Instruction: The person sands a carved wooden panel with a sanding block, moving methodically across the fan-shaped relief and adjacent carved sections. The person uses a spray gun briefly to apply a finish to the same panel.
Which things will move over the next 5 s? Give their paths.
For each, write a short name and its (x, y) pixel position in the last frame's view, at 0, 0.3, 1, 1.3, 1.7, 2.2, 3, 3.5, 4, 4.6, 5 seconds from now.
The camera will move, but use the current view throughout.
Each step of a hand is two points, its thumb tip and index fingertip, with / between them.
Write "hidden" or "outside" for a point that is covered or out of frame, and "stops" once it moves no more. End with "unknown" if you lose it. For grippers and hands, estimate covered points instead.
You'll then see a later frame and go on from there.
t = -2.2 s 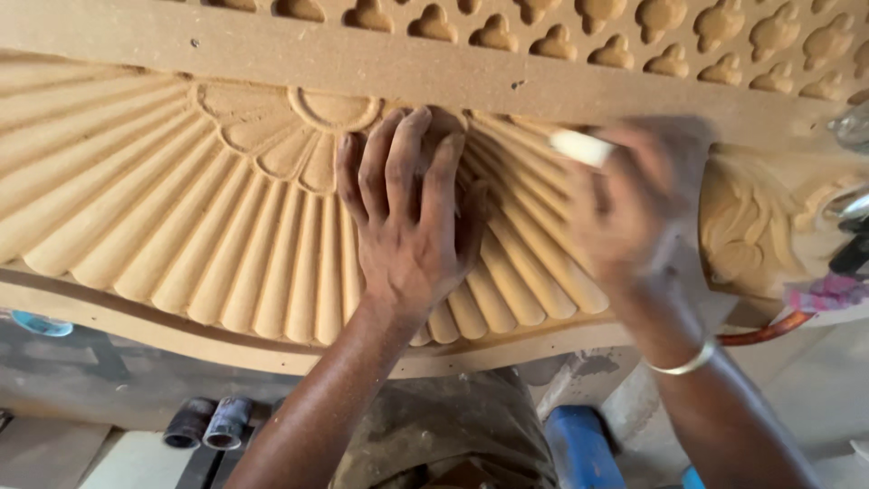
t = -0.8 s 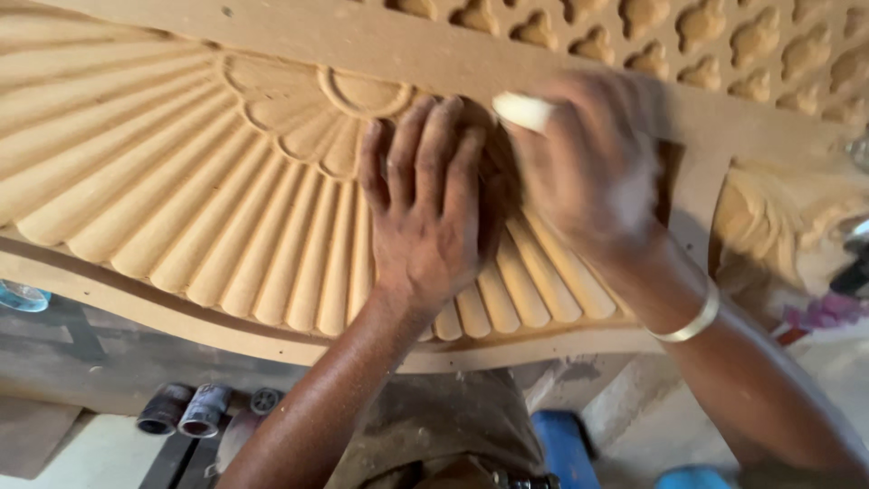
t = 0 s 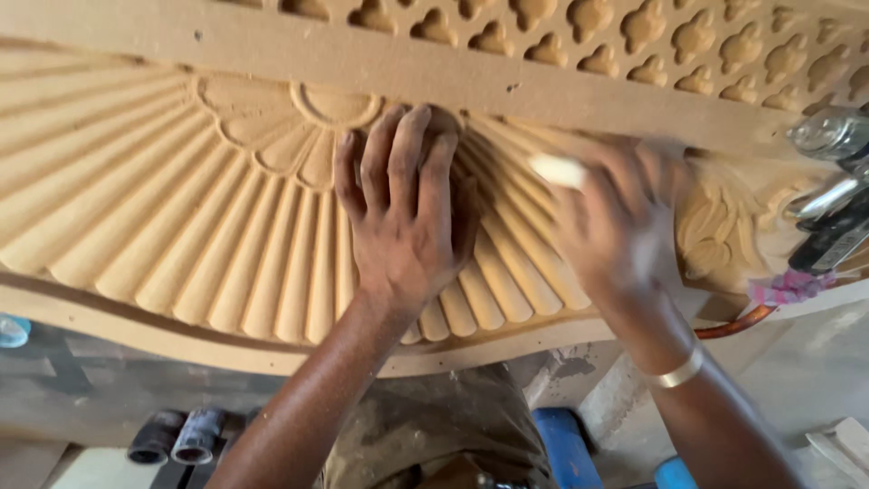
small folded piece of sandpaper: hidden hidden hidden hidden (610, 276) (652, 227) (670, 223) (648, 219) (669, 222) (675, 212) (680, 206)
left hand: (464, 176)/(444, 125) (476, 184)/(453, 131) (513, 195)/(495, 125) (487, 190)/(493, 123) (591, 285)/(613, 235) (641, 220)/(662, 206) (652, 213)/(664, 205) (648, 223)/(671, 218) (644, 225)/(661, 220) (648, 196)/(654, 183) (655, 204)/(676, 194)
right hand: (548, 166)/(566, 172) (516, 144)/(540, 152) (551, 136)/(574, 146) (548, 117)/(561, 127) (627, 297)/(632, 279) (727, 266)/(738, 256) (729, 255)/(747, 250) (726, 253)/(741, 249) (747, 249)/(763, 247) (741, 250)/(768, 251) (739, 244)/(745, 241)

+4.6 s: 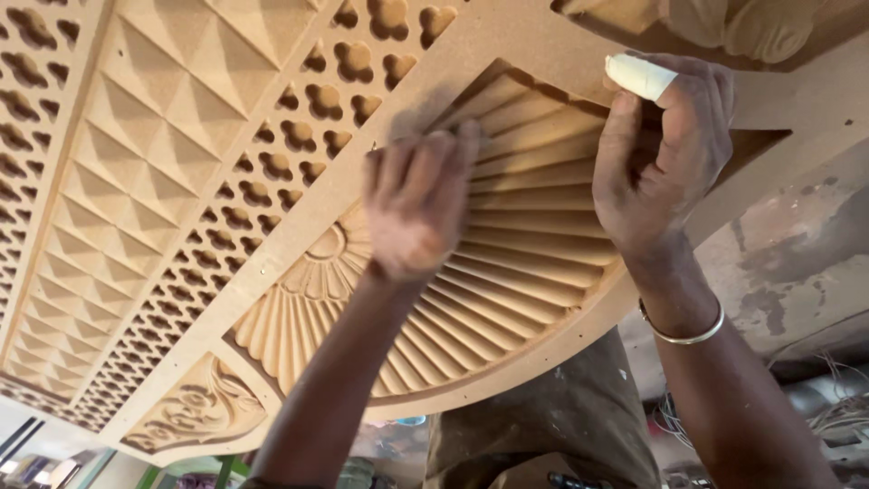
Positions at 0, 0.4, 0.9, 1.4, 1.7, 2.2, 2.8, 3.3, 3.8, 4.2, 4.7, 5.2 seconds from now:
small folded piece of sandpaper: (533, 112) (531, 102) (481, 119) (497, 88) (523, 86) hidden hidden (413, 274) (340, 176) (317, 184) (302, 207) (298, 206)
left hand: (472, 137)/(468, 121) (502, 128)/(502, 105) (461, 112)/(472, 91) (469, 130)/(487, 99) (495, 118)/(504, 86) (490, 133)/(503, 96) (394, 210)/(399, 185) (398, 294)/(379, 269) (326, 243)/(286, 230) (325, 244)/(286, 227) (327, 245)/(289, 227) (310, 260)/(266, 254)
right hand: (626, 87)/(634, 68) (624, 79)/(621, 72) (623, 79)/(621, 68) (616, 83)/(616, 68) (616, 81)/(613, 73) (620, 82)/(618, 76) (595, 129)/(607, 107) (437, 286)/(439, 260) (333, 180)/(330, 165) (325, 187)/(313, 175) (296, 208)/(290, 194) (293, 215)/(292, 193)

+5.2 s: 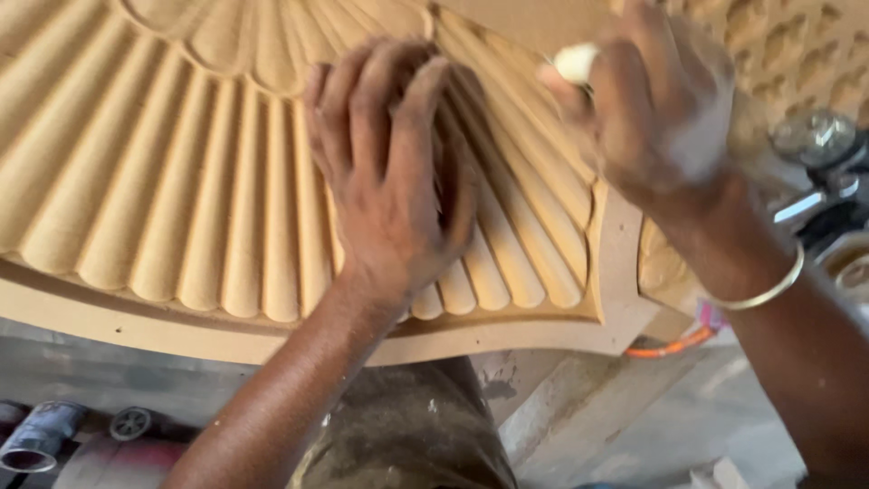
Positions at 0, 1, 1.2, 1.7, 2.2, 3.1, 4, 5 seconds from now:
small folded piece of sandpaper: (587, 92) (712, 111) (738, 114) (632, 149) (610, 226) (612, 258) hidden (602, 269)
left hand: (456, 129)/(436, 41) (435, 141)/(430, 47) (450, 139)/(449, 57) (449, 142)/(466, 82) (478, 158)/(497, 109) (482, 168)/(518, 119) (486, 169)/(526, 122) (493, 169)/(536, 127)
right hand: (547, 76)/(603, 75) (574, 51)/(603, 51) (678, 84)/(699, 84) (616, 124)/(645, 140) (605, 188)/(617, 190) (613, 212)/(620, 214) (598, 185)/(614, 189) (610, 272)/(614, 273)

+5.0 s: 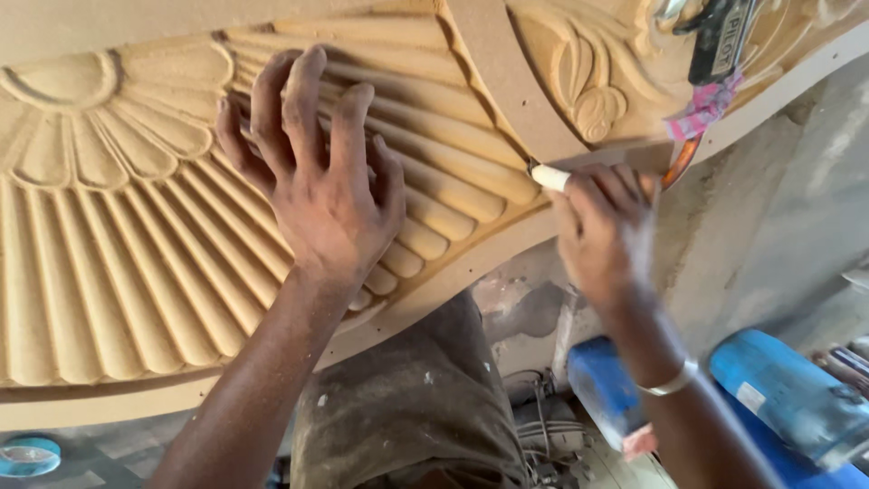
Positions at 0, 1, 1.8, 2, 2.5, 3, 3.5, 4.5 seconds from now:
left hand: (364, 147)/(365, 93) (364, 148)/(359, 85) (373, 147)/(362, 92) (379, 143)/(362, 85) (392, 175)/(388, 128) (273, 260)/(236, 224) (330, 231)/(276, 192) (356, 241)/(292, 198)
right hand: (543, 167)/(544, 166) (574, 214)/(574, 202) (514, 240)/(500, 238) (428, 300)/(423, 295) (505, 289)/(496, 273) (509, 276)/(501, 266) (523, 256)/(515, 249) (443, 209)/(436, 203)

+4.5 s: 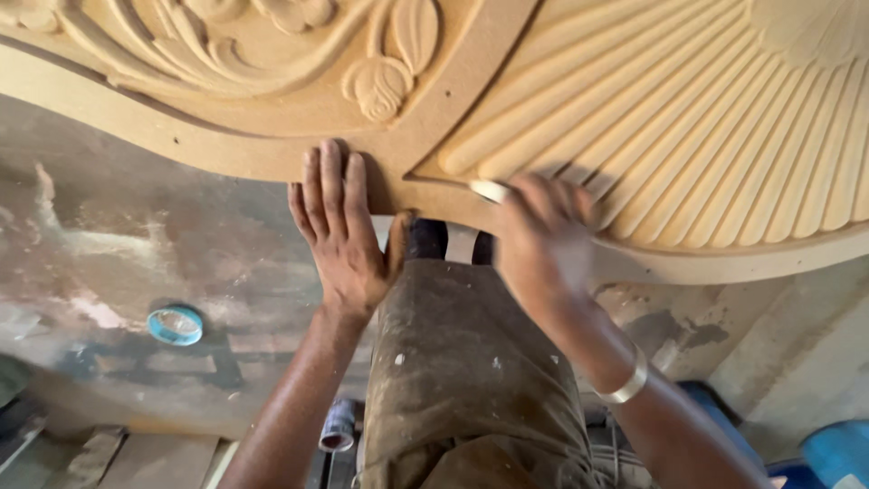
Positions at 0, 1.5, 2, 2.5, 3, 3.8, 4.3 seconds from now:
small folded piece of sandpaper: hidden (248, 207) (221, 251) (224, 233) (256, 149) (216, 216) (181, 155)
left hand: (406, 214)/(357, 165) (254, 269)/(186, 277) (252, 261)/(187, 293) (232, 272)/(176, 284) (256, 267)/(200, 264) (235, 222)/(234, 197) (191, 180)/(156, 159)
right hand: (489, 197)/(483, 190) (244, 203)/(245, 199) (240, 238)/(240, 233) (223, 250)/(225, 231) (249, 129)/(251, 132) (219, 202)/(199, 195) (254, 74)/(244, 79)

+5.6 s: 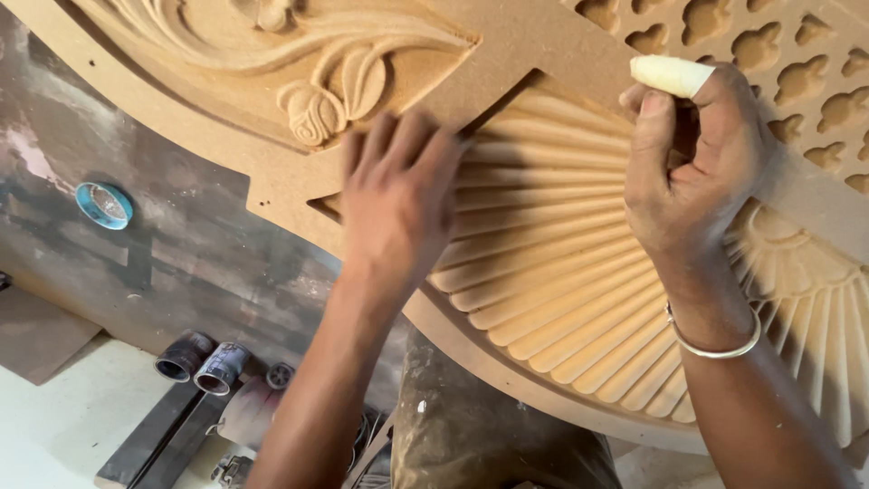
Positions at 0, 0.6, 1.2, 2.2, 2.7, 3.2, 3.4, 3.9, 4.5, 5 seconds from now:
small folded piece of sandpaper: (464, 140) (540, 317) (453, 273) (475, 262) (391, 285) (482, 333) (485, 325) (492, 306) (545, 378) (619, 377)
left hand: (449, 165)/(459, 139) (527, 341)/(530, 333) (426, 251)/(408, 227) (376, 209)/(353, 182) (373, 209)/(350, 183) (383, 208)/(357, 183) (381, 205)/(359, 185) (382, 211)/(370, 196) (393, 197)/(388, 186) (534, 234)/(509, 176)
right hand: (656, 80)/(647, 60) (557, 318)/(552, 287) (458, 290)/(473, 274) (495, 269)/(488, 259) (412, 308)/(415, 288) (488, 335)/(485, 328) (470, 308)/(468, 290) (491, 314)/(486, 311) (543, 359)/(539, 337) (643, 412)/(633, 390)

